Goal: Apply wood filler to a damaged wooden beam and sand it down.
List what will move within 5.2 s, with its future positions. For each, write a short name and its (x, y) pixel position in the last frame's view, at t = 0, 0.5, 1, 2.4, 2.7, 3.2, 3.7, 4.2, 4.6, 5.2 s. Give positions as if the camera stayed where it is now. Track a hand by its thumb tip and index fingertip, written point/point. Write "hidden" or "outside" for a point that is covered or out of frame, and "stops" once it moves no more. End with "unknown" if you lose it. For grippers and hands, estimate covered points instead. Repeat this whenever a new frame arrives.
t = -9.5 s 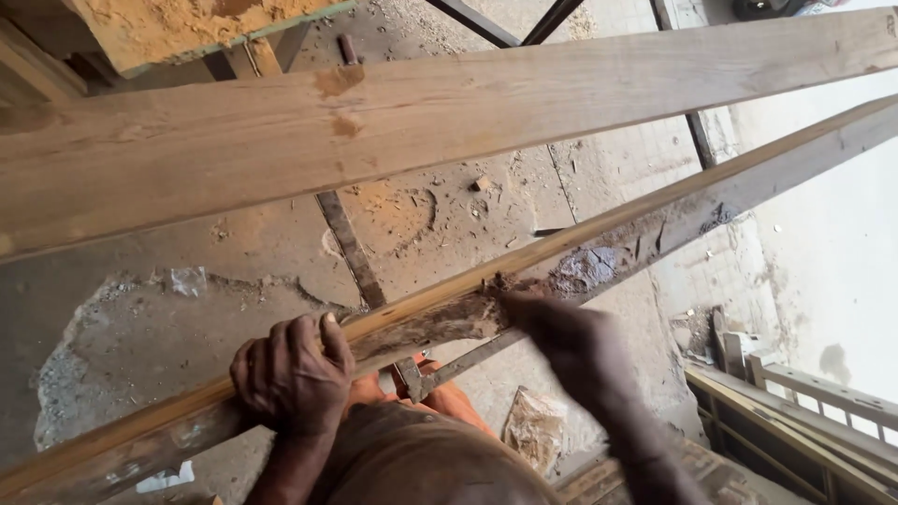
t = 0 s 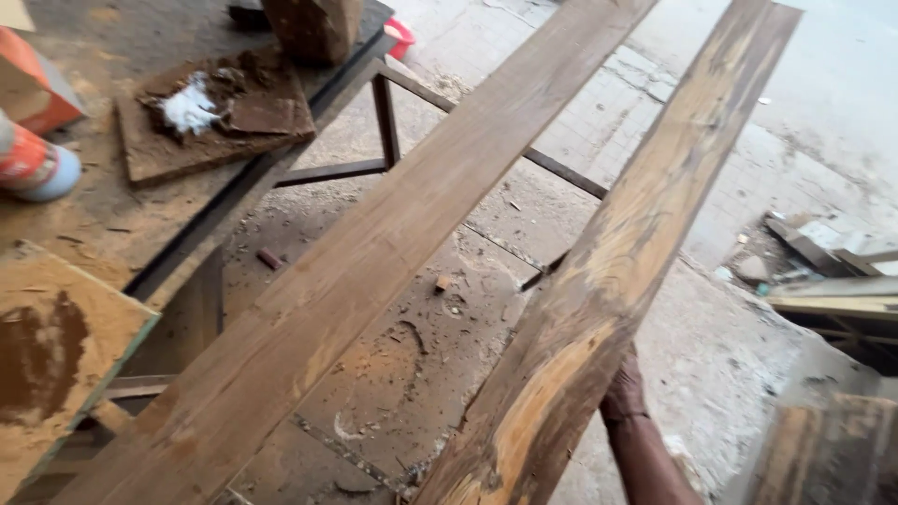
damaged wooden beam with filler patch: (526, 400) (465, 424) (412, 476) (377, 504) outside outside outside outside outside outside
flat metal putty scraper: hidden (610, 270) (622, 334) outside outside (463, 454) (457, 452) (439, 483) outside outside
right hand: (616, 328)/(607, 313) (610, 284)/(615, 269) (633, 342)/(631, 325) outside/(471, 500) outside/(488, 491) (476, 466)/(476, 438) (463, 461)/(461, 440) (440, 490)/(436, 465) outside/(417, 493) outside

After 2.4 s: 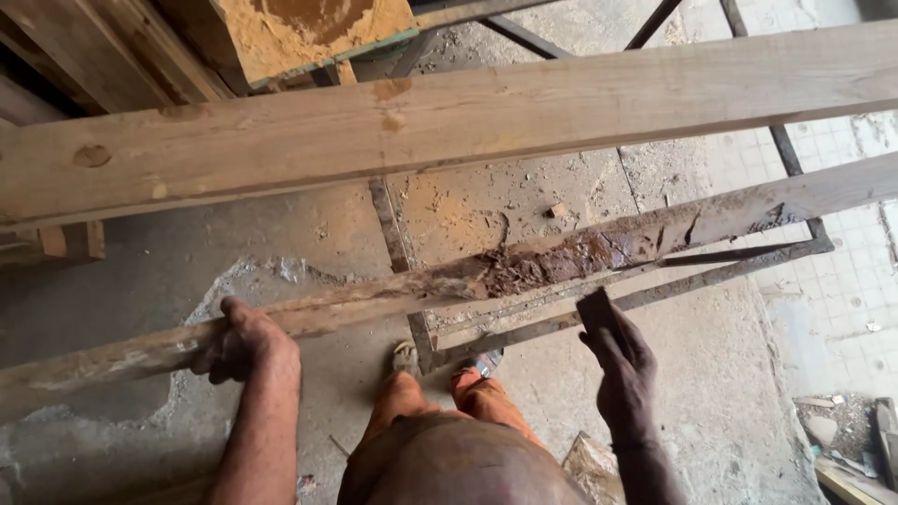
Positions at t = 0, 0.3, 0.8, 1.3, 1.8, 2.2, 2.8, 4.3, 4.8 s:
damaged wooden beam with filler patch: (498, 274) (493, 269) (479, 259) (487, 258) (488, 260) (492, 262) (489, 263) stops
flat metal putty scraper: (596, 311) (614, 309) (626, 269) (610, 271) (590, 275) (563, 278) (523, 281) (586, 311) (566, 247)
left hand: (230, 308)/(210, 355) (228, 306)/(201, 363) (305, 270)/(283, 275) (310, 266)/(299, 269) (310, 265)/(302, 269) (309, 263)/(304, 268) (310, 263)/(305, 271) (304, 265)/(291, 274) (302, 267)/(294, 278)
right hand: (601, 330)/(604, 301) (622, 329)/(624, 304) (636, 279)/(647, 264) (615, 277)/(619, 266) (590, 278)/(595, 263) (564, 281)/(567, 269) (524, 286)/(528, 273) (572, 321)/(596, 293) (546, 273)/(560, 241)

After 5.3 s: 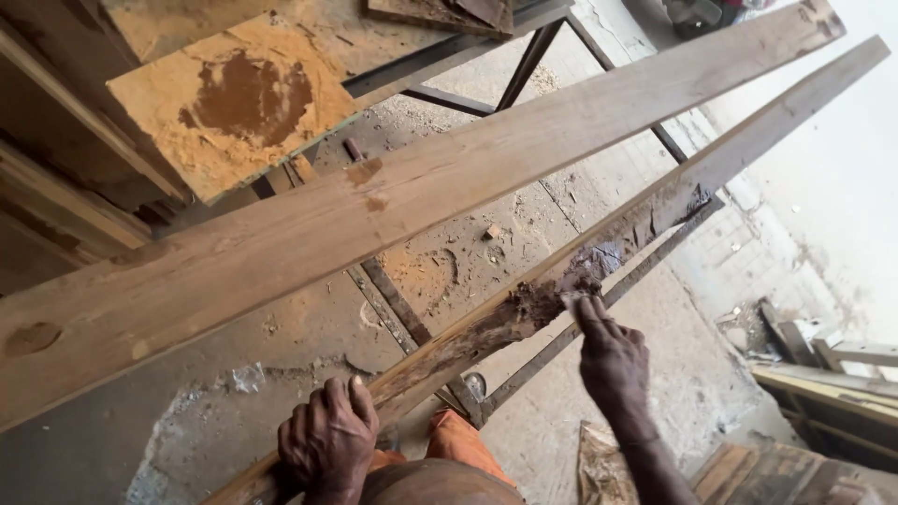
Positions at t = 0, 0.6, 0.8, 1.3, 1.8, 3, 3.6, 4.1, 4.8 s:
flat metal putty scraper: (579, 299) (643, 286) (634, 290) (570, 279) (615, 288) (614, 277) (583, 282) (628, 295) (658, 278)
left hand: (351, 377)/(338, 394) (352, 382)/(337, 393) (353, 381)/(338, 394) (349, 382)/(334, 398) (368, 382)/(350, 402) (321, 392)/(311, 419) (317, 397)/(307, 418) (328, 405)/(322, 415) (337, 387)/(336, 406)
right hand: (597, 332)/(581, 296) (659, 323)/(649, 271) (636, 322)/(639, 277) (580, 304)/(569, 277) (654, 287)/(624, 275) (644, 266)/(620, 290) (610, 274)/(605, 276) (649, 320)/(633, 299) (667, 306)/(651, 273)

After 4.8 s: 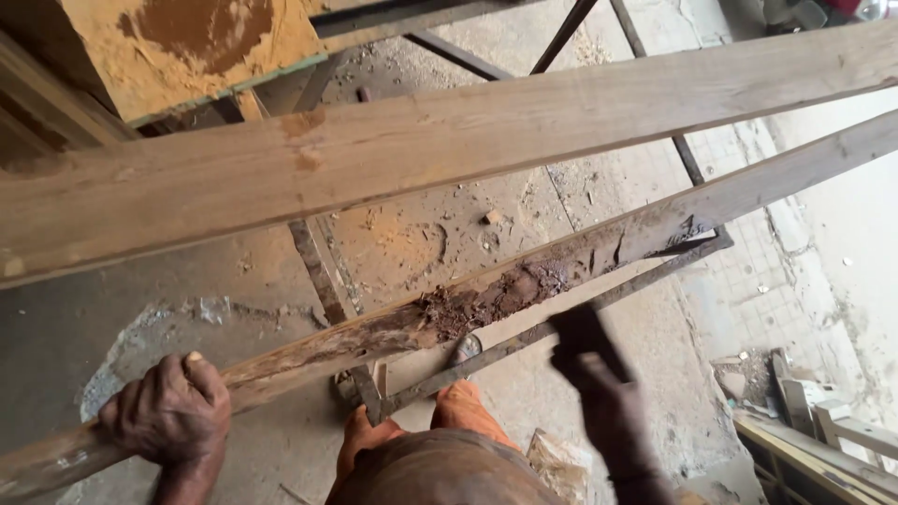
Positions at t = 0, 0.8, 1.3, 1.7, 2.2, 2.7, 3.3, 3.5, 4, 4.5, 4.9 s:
damaged wooden beam with filler patch: (438, 316) (434, 334) (427, 336) (429, 328) (443, 330) (440, 338) (436, 343) (436, 348) (429, 340) (433, 337) (431, 332)
flat metal putty scraper: (577, 327) (624, 291) (613, 273) (611, 256) (594, 289) (607, 269) (589, 295) (598, 327) (569, 300) (647, 276) (566, 353)
left hand: (188, 361)/(189, 379) (174, 398)/(174, 411) (170, 412)/(170, 416) (176, 405)/(176, 411) (172, 413)/(172, 417) (176, 413)/(172, 422) (163, 418)/(162, 418) (164, 414)/(159, 421) (153, 417)/(154, 419) (161, 420)/(160, 420) (170, 404)/(165, 415)
right hand: (575, 361)/(574, 318) (651, 299)/(624, 300) (660, 274)/(611, 288) (653, 251)/(635, 242) (603, 306)/(588, 301) (632, 266)/(632, 259) (600, 296)/(590, 295) (619, 334)/(587, 325) (609, 298)/(568, 317) (655, 276)/(627, 282) (568, 352)/(556, 346)

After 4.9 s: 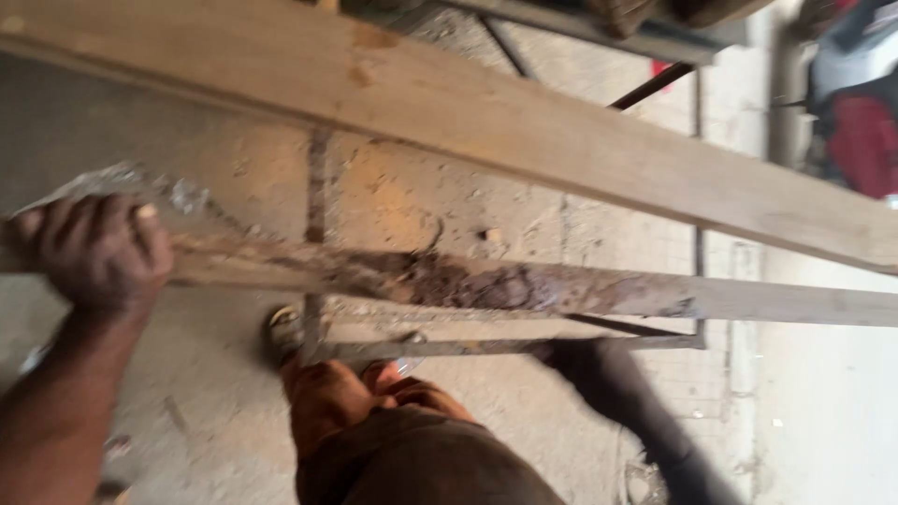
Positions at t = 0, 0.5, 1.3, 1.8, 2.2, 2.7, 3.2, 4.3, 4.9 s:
damaged wooden beam with filler patch: (427, 278) (443, 290) (424, 261) (375, 243) (355, 254) (380, 289) (380, 314) (387, 297) (341, 322)
flat metal putty scraper: (553, 353) (527, 407) (489, 303) (467, 300) (418, 290) (446, 286) (415, 263) (454, 251) (520, 245)
left hand: (140, 215)/(129, 227) (152, 208)/(144, 212) (158, 221)/(153, 224) (160, 235)/(145, 229) (147, 235)/(134, 233) (110, 233)/(109, 237) (122, 249)/(116, 253) (139, 249)/(126, 258) (116, 255)/(109, 252)
right hand: (556, 353)/(546, 344) (544, 426)/(534, 401) (487, 326)/(497, 308) (469, 329)/(472, 302) (473, 305)/(417, 296) (508, 296)/(449, 289) (454, 255)/(436, 248) (493, 248)/(471, 243) (557, 266)/(547, 253)

